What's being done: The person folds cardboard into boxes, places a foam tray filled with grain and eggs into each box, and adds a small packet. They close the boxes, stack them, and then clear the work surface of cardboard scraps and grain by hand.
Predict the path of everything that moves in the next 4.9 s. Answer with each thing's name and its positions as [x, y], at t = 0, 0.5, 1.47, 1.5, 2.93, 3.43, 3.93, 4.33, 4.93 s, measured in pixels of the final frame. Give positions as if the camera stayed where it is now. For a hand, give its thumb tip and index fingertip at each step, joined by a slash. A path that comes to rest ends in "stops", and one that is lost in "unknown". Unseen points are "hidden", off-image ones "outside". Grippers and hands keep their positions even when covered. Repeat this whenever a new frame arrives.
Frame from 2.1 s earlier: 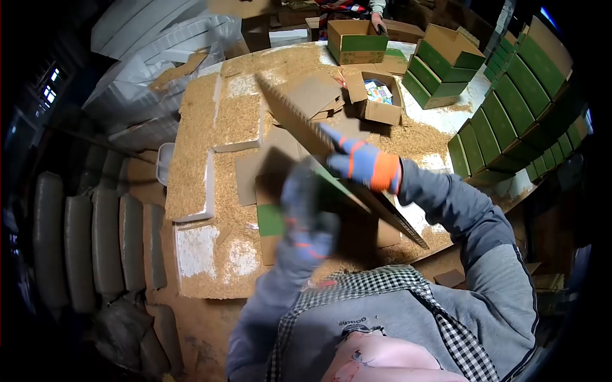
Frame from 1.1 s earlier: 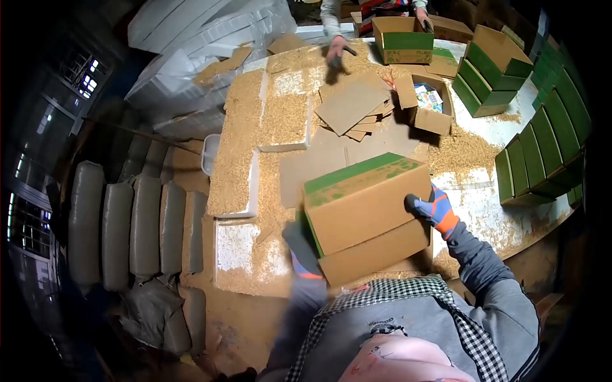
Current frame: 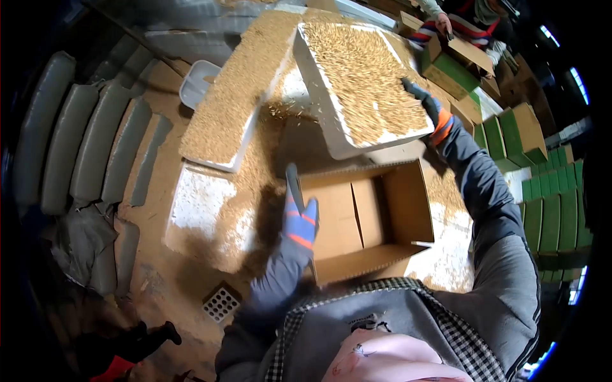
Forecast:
green and brown cardboard box: [363, 220] [365, 228] [351, 234] [351, 234] [369, 217] hidden hidden hidden hidden
white foam tray of grain: [361, 86] [374, 229] [351, 231] [351, 231] hidden hidden hidden hidden hidden
brown cardboard sheet: [306, 153] [306, 153] [347, 141] [346, 141] [362, 219] hidden hidden hidden hidden
small colorful packet: hidden hidden [452, 126] [454, 126] [375, 242] hidden hidden hidden hidden
left hand: [314, 200]/[292, 171] [306, 182]/[309, 170] [346, 137]/[329, 105] [344, 131]/[329, 107] [329, 231]/[330, 215] unknown
right hand: [413, 89]/[395, 84] [397, 196]/[382, 190] [457, 132]/[459, 130] [458, 131]/[460, 127] [415, 230]/[410, 221] unknown

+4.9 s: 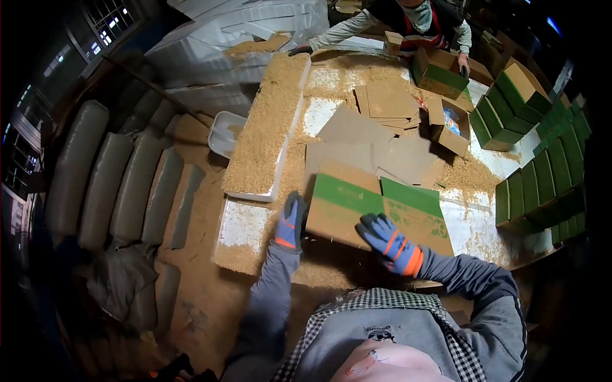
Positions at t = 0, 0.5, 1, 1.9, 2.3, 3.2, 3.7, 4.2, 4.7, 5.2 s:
green and brown cardboard box: [378, 215] [394, 191] [370, 185] [390, 221] [375, 210] [388, 217] [388, 212] [375, 216] [386, 215] [386, 215]
white foam tray of grain: [253, 167] [253, 167] [253, 167] [253, 167] [258, 172] [254, 199] [413, 173] [368, 222] [365, 236] hidden
brown cardboard sheet: [335, 160] [335, 160] [335, 160] [335, 160] [335, 160] [335, 160] [335, 160] [335, 160] [340, 160] [389, 207]
small colorful packet: hidden hidden hidden hidden hidden hidden hidden hidden [448, 116] [426, 171]
left hand: [311, 211]/[305, 194] [406, 199]/[401, 191] [388, 201]/[380, 195] [341, 220]/[320, 196] [339, 214]/[318, 196] [343, 219]/[320, 199] [335, 183]/[330, 174] [321, 187]/[319, 179] [312, 151]/[299, 144] [374, 232]/[384, 230]
right hand: [384, 249]/[367, 225] [445, 186]/[447, 162] [419, 233]/[418, 210] [374, 139]/[367, 126] [278, 139]/[283, 142] [270, 174]/[257, 159] [457, 170]/[450, 140] [421, 200]/[422, 193] [449, 118]/[451, 114] [445, 164]/[439, 147]

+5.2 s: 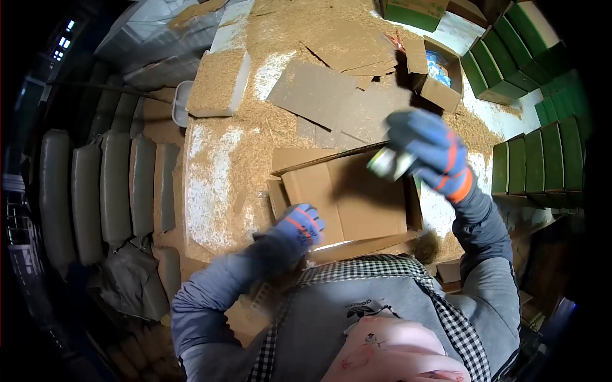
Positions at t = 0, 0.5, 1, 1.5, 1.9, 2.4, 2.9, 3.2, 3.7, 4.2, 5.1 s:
green and brown cardboard box: [346, 205] [346, 205] [346, 205] [445, 187] hidden hidden hidden hidden hidden hidden hidden
white foam tray of grain: [219, 83] [220, 82] [309, 17] [309, 17] hidden hidden hidden hidden hidden hidden hidden
brown cardboard sheet: [344, 201] [338, 207] [338, 207] [439, 207] hidden hidden hidden hidden hidden hidden hidden
small colorful packet: [390, 162] [357, 218] [357, 218] [449, 212] hidden hidden hidden hidden hidden hidden hidden
tall stack of green boxes: [540, 164] [540, 164] [540, 164] [540, 164] [540, 164] [540, 164] hidden hidden [573, 129] [581, 166] [580, 173]
left hand: [320, 241]/[333, 238] [204, 99]/[194, 112] [242, 173]/[233, 158] [344, 212]/[351, 194] unknown
right hand: [416, 162]/[406, 138] [402, 218]/[410, 182] [442, 182]/[434, 171] [493, 253]/[487, 236] unknown

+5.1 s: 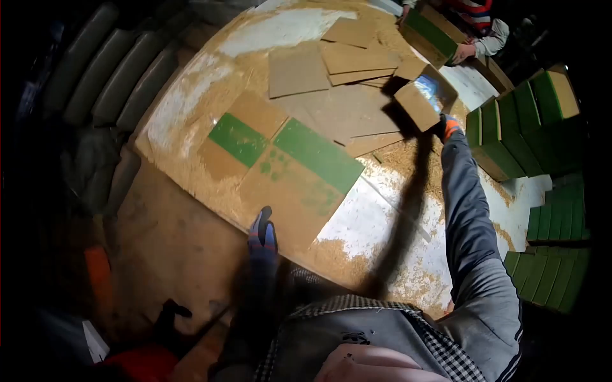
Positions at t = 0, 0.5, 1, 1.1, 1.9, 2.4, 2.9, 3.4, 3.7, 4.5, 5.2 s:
flattened green and brown cardboard box: [279, 170] [279, 170] [279, 170] [279, 170] [266, 164] [290, 148] [510, 246] [508, 234] [509, 237] [513, 239] [437, 164]
small open carton of packets: [426, 95] [270, 276] [293, 257] [296, 240] hidden hidden hidden hidden hidden hidden hidden
pile of cardboard sheets: [344, 91] [344, 91] [344, 91] [344, 91] [344, 91] [344, 91] [344, 91] [414, 92] [430, 105] [470, 80] [470, 80]
bunch of red and white plastic straps: hidden hidden hidden hidden hidden [404, 60] [404, 60] hidden hidden [408, 105] [383, 162]
left hand: [268, 224]/[265, 212] [216, 326]/[209, 316] [249, 346]/[241, 341] [250, 340]/[244, 334] unknown
right hand: [429, 119]/[430, 116] [313, 282]/[309, 270] [308, 265]/[308, 263] [307, 242]/[308, 239] [316, 171]/[324, 142] [367, 180]/[368, 173] [499, 310]/[499, 304] [496, 284]/[498, 280] [498, 279]/[498, 275] [500, 282]/[501, 278] [465, 238]/[483, 208]

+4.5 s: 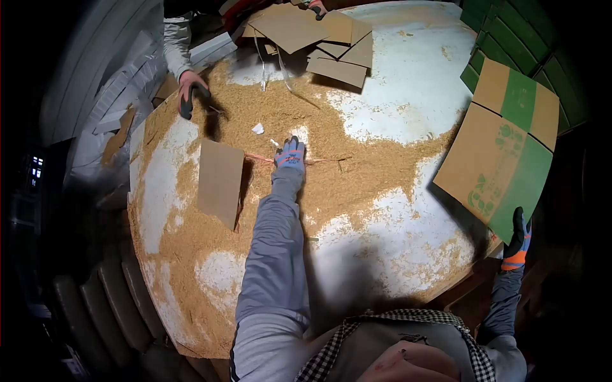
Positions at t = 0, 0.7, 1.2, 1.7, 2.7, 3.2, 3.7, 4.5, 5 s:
flattened green and brown cardboard box: [502, 148] [350, 244] [495, 173] [191, 198] [181, 310] [238, 284] [323, 319] [152, 247] [114, 304]
bunch of red and white plastic straps: [292, 158] [293, 329] [369, 306] [253, 320] outside outside outside outside outside
left hand: [294, 154]/[293, 143] [288, 321]/[286, 319] [390, 308]/[396, 297] [251, 375]/[249, 373] outside outside outside outside [201, 381]/outside
right hand: [521, 213]/[521, 202] [437, 279]/[436, 237] [522, 204]/[528, 185] [211, 221]/[216, 188] [199, 336]/[195, 317] [306, 320]/[309, 289] [361, 360]/[369, 350] [161, 248]/[158, 238] [127, 310]/[120, 303]

